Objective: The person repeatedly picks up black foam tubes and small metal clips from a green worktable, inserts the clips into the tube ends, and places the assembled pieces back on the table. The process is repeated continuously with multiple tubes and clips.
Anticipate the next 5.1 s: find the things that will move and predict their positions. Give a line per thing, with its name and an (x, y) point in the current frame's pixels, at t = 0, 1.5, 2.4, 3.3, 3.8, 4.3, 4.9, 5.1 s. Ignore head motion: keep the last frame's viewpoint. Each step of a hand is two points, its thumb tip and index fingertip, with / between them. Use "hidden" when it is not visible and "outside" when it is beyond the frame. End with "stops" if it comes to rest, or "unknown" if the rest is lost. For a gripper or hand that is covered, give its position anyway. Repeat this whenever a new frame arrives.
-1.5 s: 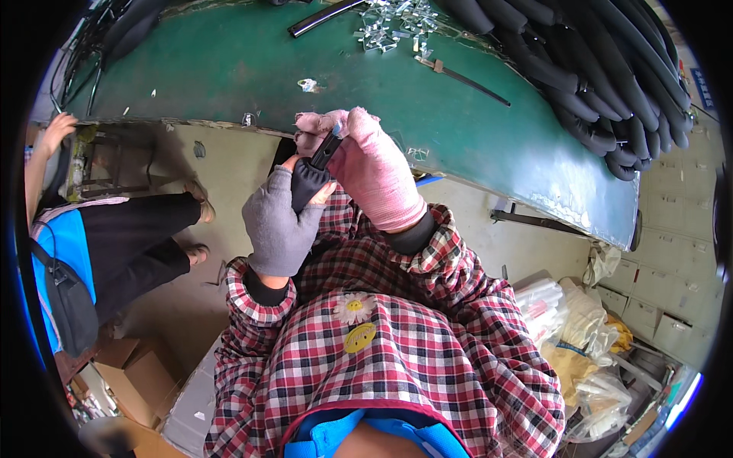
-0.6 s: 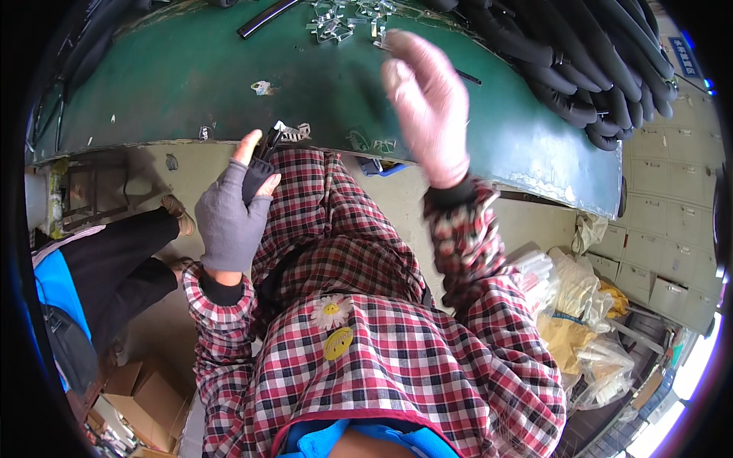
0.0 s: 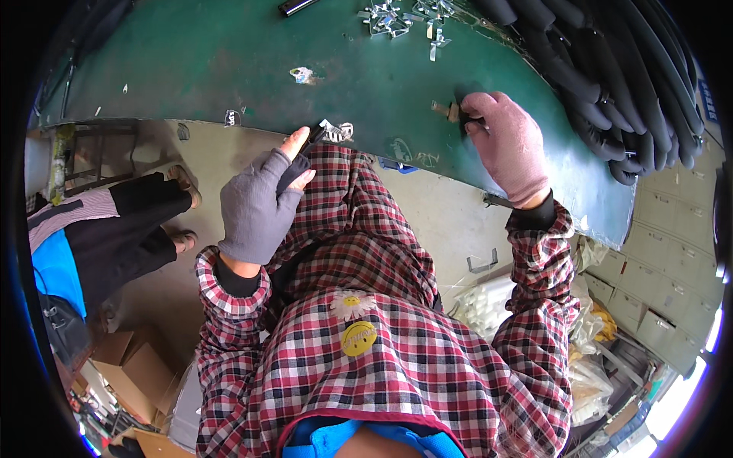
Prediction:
black foam-covered curved tube: (293, 172) (312, 197) (317, 199) (309, 190) (189, 258) (303, 193) (289, 203) (268, 193)
flat metal tool with taped stop: (467, 114) (382, 139) (361, 146) (366, 154) (490, 111) stops
small metal spring clip: (324, 124) (346, 151) (353, 152) hidden hidden hidden hidden hidden
left hand: (310, 173)/(304, 126) (317, 203)/(325, 149) (320, 201)/(331, 150) (315, 198)/(333, 154) (77, 342)/(60, 278) (221, 200)/(216, 161) (314, 215)/(297, 179) (291, 202)/(281, 172)
right hand: (478, 126)/(472, 119) (383, 144)/(387, 136) (372, 144)/(379, 131) (370, 154)/(381, 148) (392, 151)/(397, 133) (301, 242)/(282, 219) (434, 74)/(439, 61) (444, 91)/(433, 85)

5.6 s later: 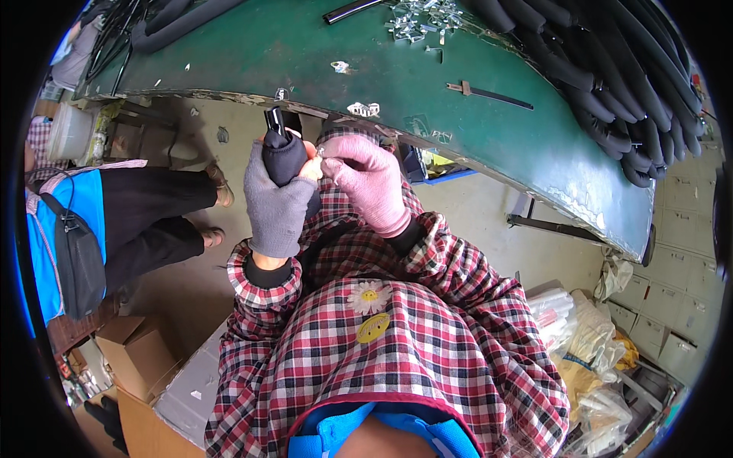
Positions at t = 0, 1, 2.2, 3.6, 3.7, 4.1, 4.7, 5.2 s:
black foam-covered curved tube: (284, 158) (314, 169) (313, 171) (350, 172) (351, 171) (355, 177) (361, 173) (348, 181)
small metal spring clip: (320, 155) (352, 160) (343, 162) (373, 130) (378, 132) (375, 138) (371, 146) (368, 151)
left hand: (316, 161)/(300, 141) (342, 175)/(326, 145) (336, 176)/(322, 147) (367, 172)/(351, 133) (369, 174)/(354, 135) (366, 178)/(356, 141) (346, 180)/(351, 152) (349, 187)/(343, 151)
right hand: (327, 167)/(323, 157) (373, 141)/(340, 146) (342, 168)/(330, 158) (407, 113)/(355, 120) (408, 109)/(352, 113) (373, 127)/(363, 141) (383, 139)/(366, 142) (376, 151)/(368, 168)

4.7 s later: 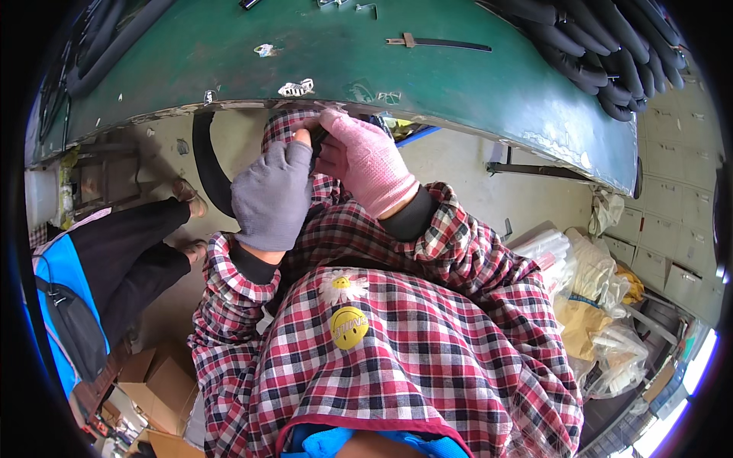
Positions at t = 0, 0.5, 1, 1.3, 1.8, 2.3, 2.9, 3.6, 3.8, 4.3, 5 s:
black foam-covered curved tube: (314, 151) (298, 166) (287, 188) (269, 192) (242, 191) (251, 177) (262, 173) (279, 170) (271, 151) (252, 199) (262, 137)
small metal spring clip: (311, 122) (311, 128) (312, 146) (298, 150) (275, 164) (272, 145) (269, 116) (280, 108) (284, 105) (279, 156) (287, 67)
left hand: (299, 164)/(298, 131) (301, 171)/(285, 134) (298, 191)/(288, 152) (277, 198)/(269, 153) (268, 184)/(245, 148) (272, 169)/(252, 138) (283, 163)/(262, 133) (297, 161)/(274, 135) (296, 144)/(270, 111) (273, 197)/(257, 163) (270, 149)/(251, 109)
right hand: (328, 110)/(310, 116) (319, 126)/(316, 147) (319, 155)/(324, 163) (306, 155)/(310, 165) (281, 155)/(271, 162) (280, 149)/(258, 151) (289, 117)/(275, 114) (296, 120)/(272, 127) (304, 89)/(269, 99) (368, 84)/(348, 72) (240, 197)/(227, 171)

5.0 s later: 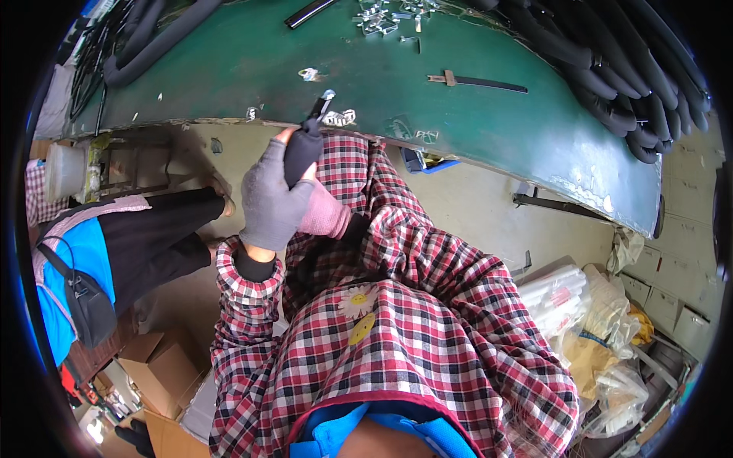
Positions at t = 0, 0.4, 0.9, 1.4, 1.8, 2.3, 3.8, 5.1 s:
black foam-covered curved tube: (301, 156) (308, 166) (308, 183) (313, 183) (324, 200) (332, 213) (336, 212) (190, 256)
flat metal tool with taped stop: (476, 82) (476, 82) (480, 110) (412, 109) (388, 122) (385, 126) (371, 136) (461, 102)
small metal spring clip: (328, 95) (332, 113) (340, 127) (343, 127) (350, 137) (353, 144) (358, 149) hidden
left hand: (308, 167)/(294, 129) (313, 171)/(306, 123) (316, 181)/(305, 143) (316, 180)/(309, 139) (319, 192)/(313, 147) (325, 200)/(319, 150) (322, 198)/(319, 153) (177, 283)/(158, 236)
right hand: (276, 207)/(265, 182) (480, 87)/(475, 54) (496, 112)/(491, 100) (434, 120)/(416, 115) (400, 123)/(402, 124) (396, 123)/(401, 117) (381, 133)/(385, 128) (466, 104)/(467, 103)

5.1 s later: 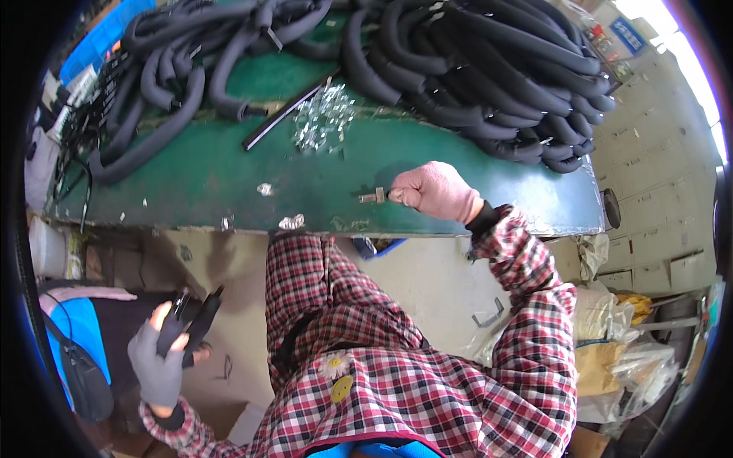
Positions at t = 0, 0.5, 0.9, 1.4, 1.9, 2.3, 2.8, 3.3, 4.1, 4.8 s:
black foam-covered curved tube: (189, 326) (171, 362) (229, 124) (421, 46) (462, 61) (462, 61) (462, 61) (462, 61) hidden hidden
black foam-covered curved tube: (304, 23) (304, 23) (304, 23) (304, 23) outside outside (249, 360) (243, 328) (240, 280) (257, 285)
flat metal tool with taped stop: (389, 195) (423, 164) stops
right hand: (395, 195)/(397, 194) (301, 302)/(260, 251) (356, 185)/(356, 150) (405, 44)/(413, 24) (271, 11)/(288, 7) (219, 25)/outside (315, 369)/(270, 354) (242, 285)/(256, 287) (312, 215)/(309, 212) (278, 260)/(260, 269)

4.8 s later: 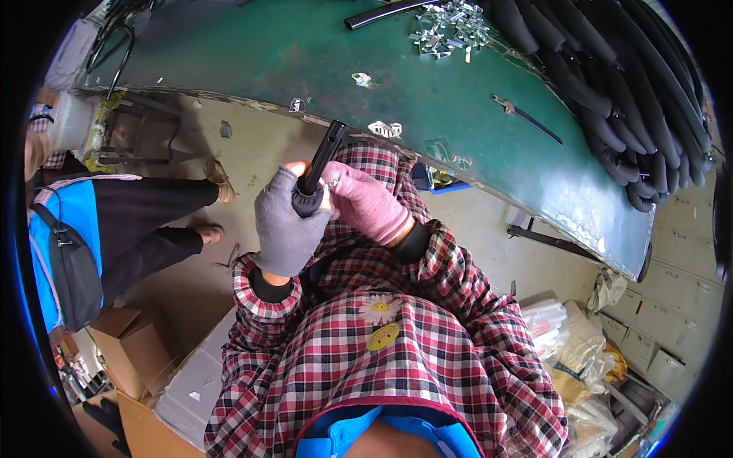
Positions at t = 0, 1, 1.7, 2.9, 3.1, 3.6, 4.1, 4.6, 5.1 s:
black foam-covered curved tube: (307, 199) (317, 207) (341, 198) (338, 171) (342, 170) (356, 192) (362, 206) stops
flat metal tool with taped stop: (527, 118) (527, 118) (527, 118) (513, 151) (503, 141) (434, 147) (445, 160) (436, 155) (431, 157)
small metal spring clip: hidden (393, 128) hidden (384, 134) (389, 132) (397, 151) (404, 159) (401, 160) hidden
left hand: (322, 190)/(312, 171) (339, 197)/(323, 169) (351, 193)/(339, 173) (345, 170)/(359, 135) (349, 170)/(362, 134) (359, 190)/(371, 151) (362, 205)/(379, 159) (359, 206)/(377, 163) (359, 209)/(381, 167)
right hand: (342, 174)/(313, 179) (418, 119)/(379, 112) (397, 126)/(367, 129) (516, 154)/(520, 146) (506, 148)/(505, 140) (442, 152)/(438, 144) (455, 165)/(450, 156) (443, 159)/(437, 152) (432, 159)/(432, 153)

